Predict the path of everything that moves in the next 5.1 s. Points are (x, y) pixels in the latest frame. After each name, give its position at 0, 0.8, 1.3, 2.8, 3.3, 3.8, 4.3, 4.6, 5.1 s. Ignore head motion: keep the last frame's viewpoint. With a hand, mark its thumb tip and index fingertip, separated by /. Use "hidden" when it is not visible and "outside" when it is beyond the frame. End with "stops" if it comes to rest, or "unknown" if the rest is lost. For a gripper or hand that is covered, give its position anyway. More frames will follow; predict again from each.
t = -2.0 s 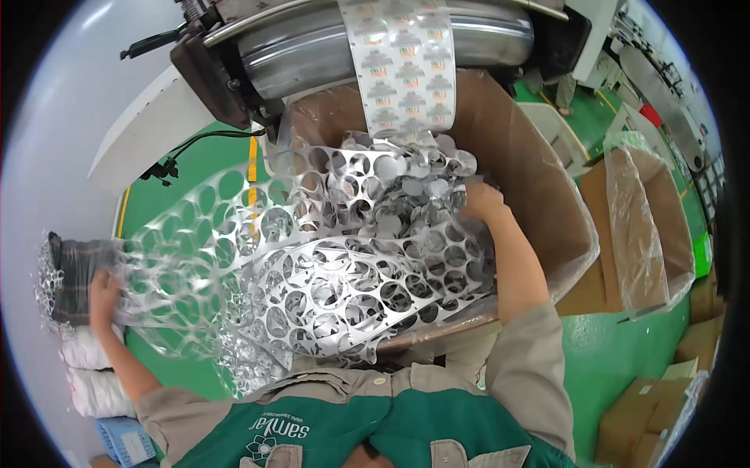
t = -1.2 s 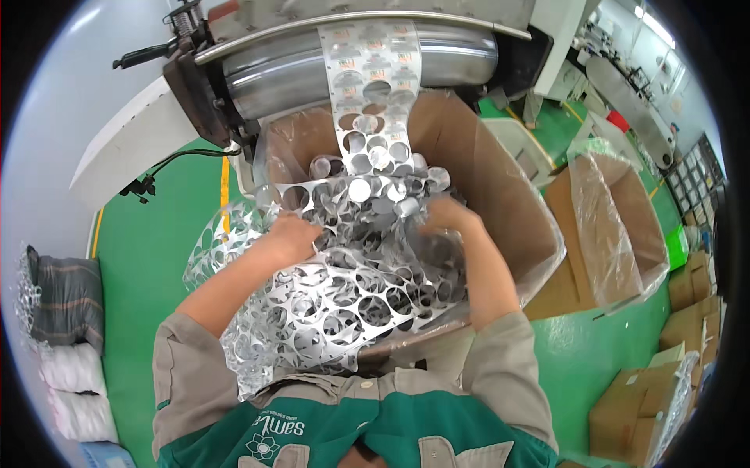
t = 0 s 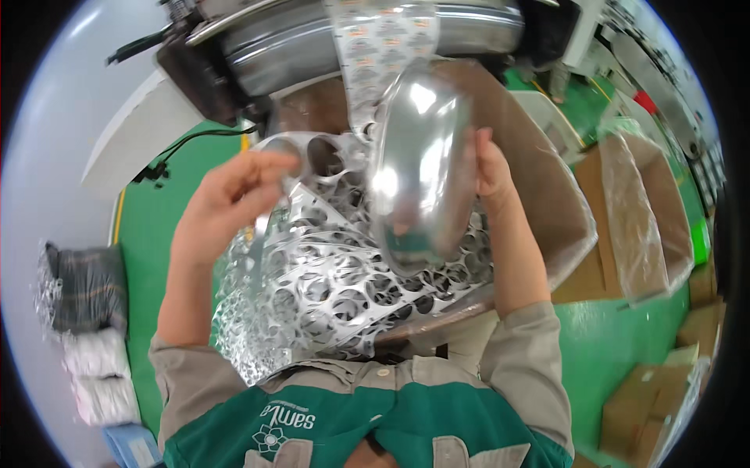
stainless steel bowl: (422, 170) (406, 191) (443, 199) (405, 141) (435, 219) (415, 162) (494, 207) (407, 116) (440, 173)
perforated silver foil web: (316, 257) (260, 266) (333, 255) (281, 260) (262, 266) (316, 267) (299, 259) (305, 259) (308, 261)
left hand: (277, 191)/(291, 161) (33, 266)/(41, 198) (303, 248)/(295, 174) (63, 256)/(79, 195) (75, 287)/(67, 275) (240, 199)/(246, 170) (160, 227)/(168, 193) (161, 228)/(169, 186) (158, 163)/(185, 135)
right hand: (487, 131)/(453, 132) (438, 168)/(437, 158) (446, 185)/(451, 168) (476, 131)/(453, 114) (433, 207)/(440, 187) (434, 158)/(433, 138) (450, 203)/(454, 189) (483, 122)/(454, 109) (455, 162)/(452, 144)

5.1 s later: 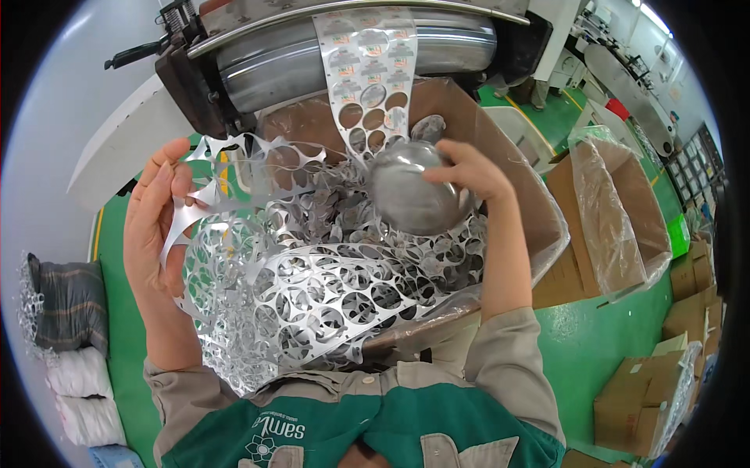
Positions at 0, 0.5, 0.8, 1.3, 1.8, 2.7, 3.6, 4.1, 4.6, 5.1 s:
stainless steel bowl: (420, 187) (441, 226) (426, 229) (346, 169) (373, 182) (414, 209) (412, 220) (402, 162) (477, 220) (418, 200)
perforated silver foil web: (299, 269) (246, 281) (296, 281) (307, 281) (309, 283) (305, 272) (244, 289) (300, 281) (318, 278) (321, 279)
left hand: (160, 167)/(186, 142) (45, 301)/(42, 280) (180, 217)/(161, 179) (217, 212)/(237, 174) (224, 220)/(242, 201) (209, 209)/(221, 205) (64, 261)/(62, 251) (288, 218)/(293, 194) (280, 268)/(292, 260) (324, 252)/(323, 244)
right hand: (434, 176)/(432, 159) (423, 219)/(433, 199) (416, 226)/(424, 210) (407, 156)/(391, 149) (424, 163)/(407, 147) (427, 186)/(435, 183) (405, 216)/(416, 197) (424, 153)/(427, 142) (421, 218)/(425, 201) (424, 181)/(435, 173)

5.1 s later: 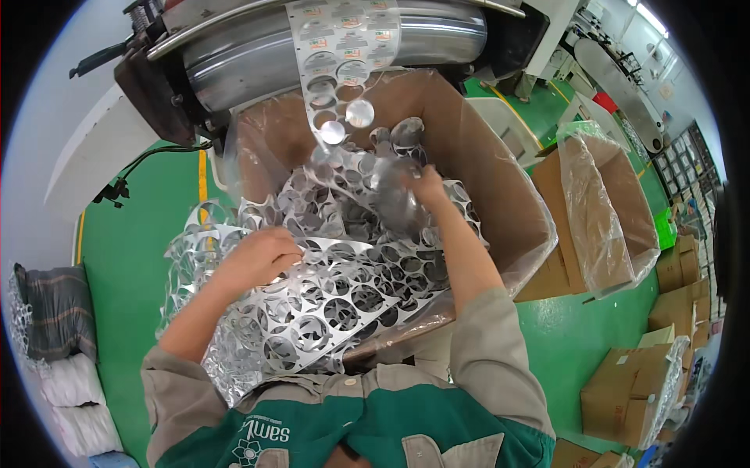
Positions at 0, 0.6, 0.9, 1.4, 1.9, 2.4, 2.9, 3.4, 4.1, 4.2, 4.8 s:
stainless steel bowl: (396, 197) (461, 133) (448, 108) (420, 212) (388, 197) (347, 164) (402, 145) (405, 176) (379, 182) (382, 124) (368, 147)
perforated silver foil web: (299, 287) (311, 248) (336, 278) (307, 265) (291, 280) (292, 290) (309, 287) (294, 285) (270, 280) (278, 276) (281, 281)
left hand: (300, 262)/(298, 253) (464, 260)/(482, 222) (417, 251)/(433, 244) (264, 213)/(262, 196) (296, 247)/(306, 242) (281, 270)/(292, 266) (284, 258)/(291, 253) (277, 276)/(277, 258) (209, 220)/(218, 212) (216, 219)/(225, 211) (187, 198)/(202, 187)
right hand: (402, 177)/(414, 168) (471, 128)/(485, 134) (514, 124)/(503, 113) (406, 205)/(419, 188) (399, 174)/(423, 166) (407, 140)/(387, 144) (451, 123)/(446, 116) (414, 165)/(428, 156) (410, 163)/(406, 152) (433, 130)/(411, 128) (443, 130)/(424, 119)

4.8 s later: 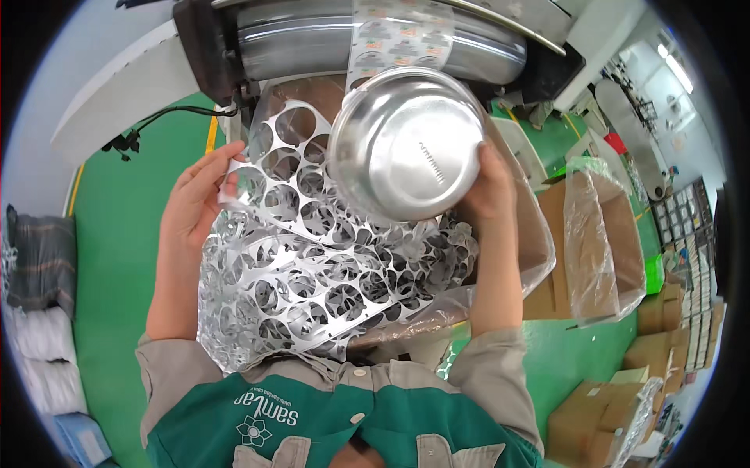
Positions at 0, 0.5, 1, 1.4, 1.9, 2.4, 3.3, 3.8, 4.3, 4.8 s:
stainless steel bowl: (407, 145) (428, 167) (431, 213) (434, 203) (419, 239) (442, 121) (425, 215) (418, 217) (434, 178) (428, 224)
perforated silver foil web: (299, 257) (307, 269) (270, 259) (304, 269) (310, 259) (319, 249) (322, 262) (313, 269) (309, 284) (307, 262)
left hand: (220, 152)/(236, 145) (180, 183)/(195, 187) (76, 225)/(73, 216) (314, 268)/(329, 214) (231, 205)/(251, 184) (280, 235)/(304, 233) (218, 231)/(251, 214) (226, 276)/(247, 262) (322, 264)/(327, 229) (221, 147)/(229, 127)
right hand: (481, 145)/(462, 131) (476, 156)/(471, 149) (425, 220)/(435, 201) (433, 194)/(443, 178) (417, 210)/(430, 200) (484, 143)/(460, 129) (418, 198)/(436, 180) (399, 212)/(412, 190) (437, 172)/(454, 160) (420, 229)/(430, 207)

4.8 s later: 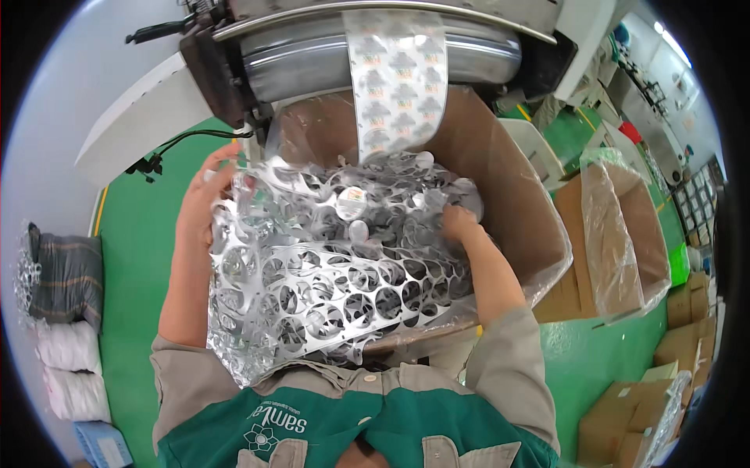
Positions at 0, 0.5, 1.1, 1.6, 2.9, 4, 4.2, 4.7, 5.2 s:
stainless steel bowl: (445, 228) (421, 189) (406, 160) (454, 220) (422, 223) (430, 166) (409, 222) (416, 144) (480, 99)
perforated silver foil web: (322, 269) (310, 273) (310, 280) (312, 288) (307, 288) (305, 275) (291, 280) (282, 284) (302, 271)
left hand: (235, 167)/(242, 149) (299, 209)/(292, 208) (313, 229)/(306, 222) (342, 263)/(341, 238) (360, 264)/(355, 251) (249, 207)/(259, 208) (237, 272)/(244, 273) (279, 288)/(279, 259) (301, 204)/(274, 167)
right hand: (438, 233)/(447, 212) (485, 167)/(464, 148) (460, 147)/(452, 135) (448, 207)/(460, 195) (438, 203)/(455, 200) (488, 154)/(477, 140) (430, 202)/(435, 192) (484, 143)/(463, 128) (544, 135)/(525, 111)

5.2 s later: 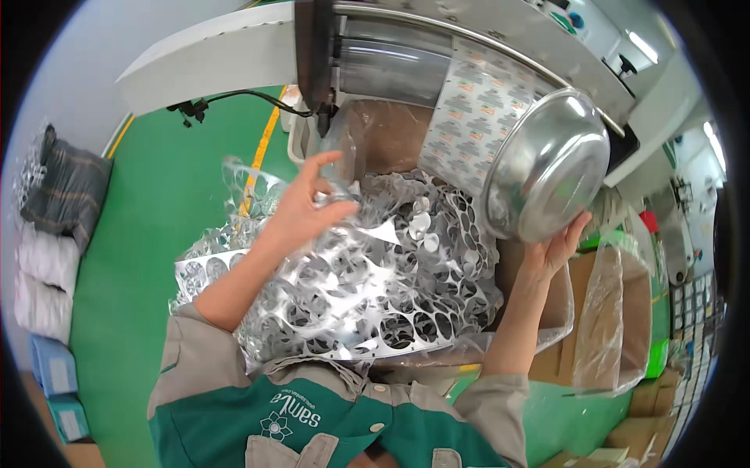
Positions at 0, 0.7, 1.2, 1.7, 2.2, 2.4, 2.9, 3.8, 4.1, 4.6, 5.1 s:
stainless steel bowl: (546, 166) (446, 242) (462, 279) (414, 271) (512, 177) (433, 253) (502, 208) (474, 222) (414, 235) (507, 167) (497, 234)
perforated silver foil web: (334, 275) (349, 280) (343, 281) (308, 288) (337, 269) (329, 271) (369, 287) (326, 282) (322, 282) (342, 277) (379, 290)
left hand: (356, 210)/(333, 160) (343, 303)/(287, 199) (299, 293)/(317, 275) (302, 306)/(315, 293) (359, 348)/(377, 298) (355, 351)/(379, 338) (303, 213)/(315, 190) (306, 207)/(314, 179) (310, 180)/(317, 162) (352, 234)/(349, 232) (468, 296)/(475, 253)
right hand: (588, 218)/(580, 191) (457, 238)/(468, 224) (453, 270)/(466, 256) (441, 235)/(442, 237) (577, 213)/(557, 188) (476, 239)/(474, 233) (552, 215)/(540, 196) (529, 225)/(523, 208) (435, 223)/(447, 216) (541, 205)/(523, 187) (508, 226)/(524, 224)

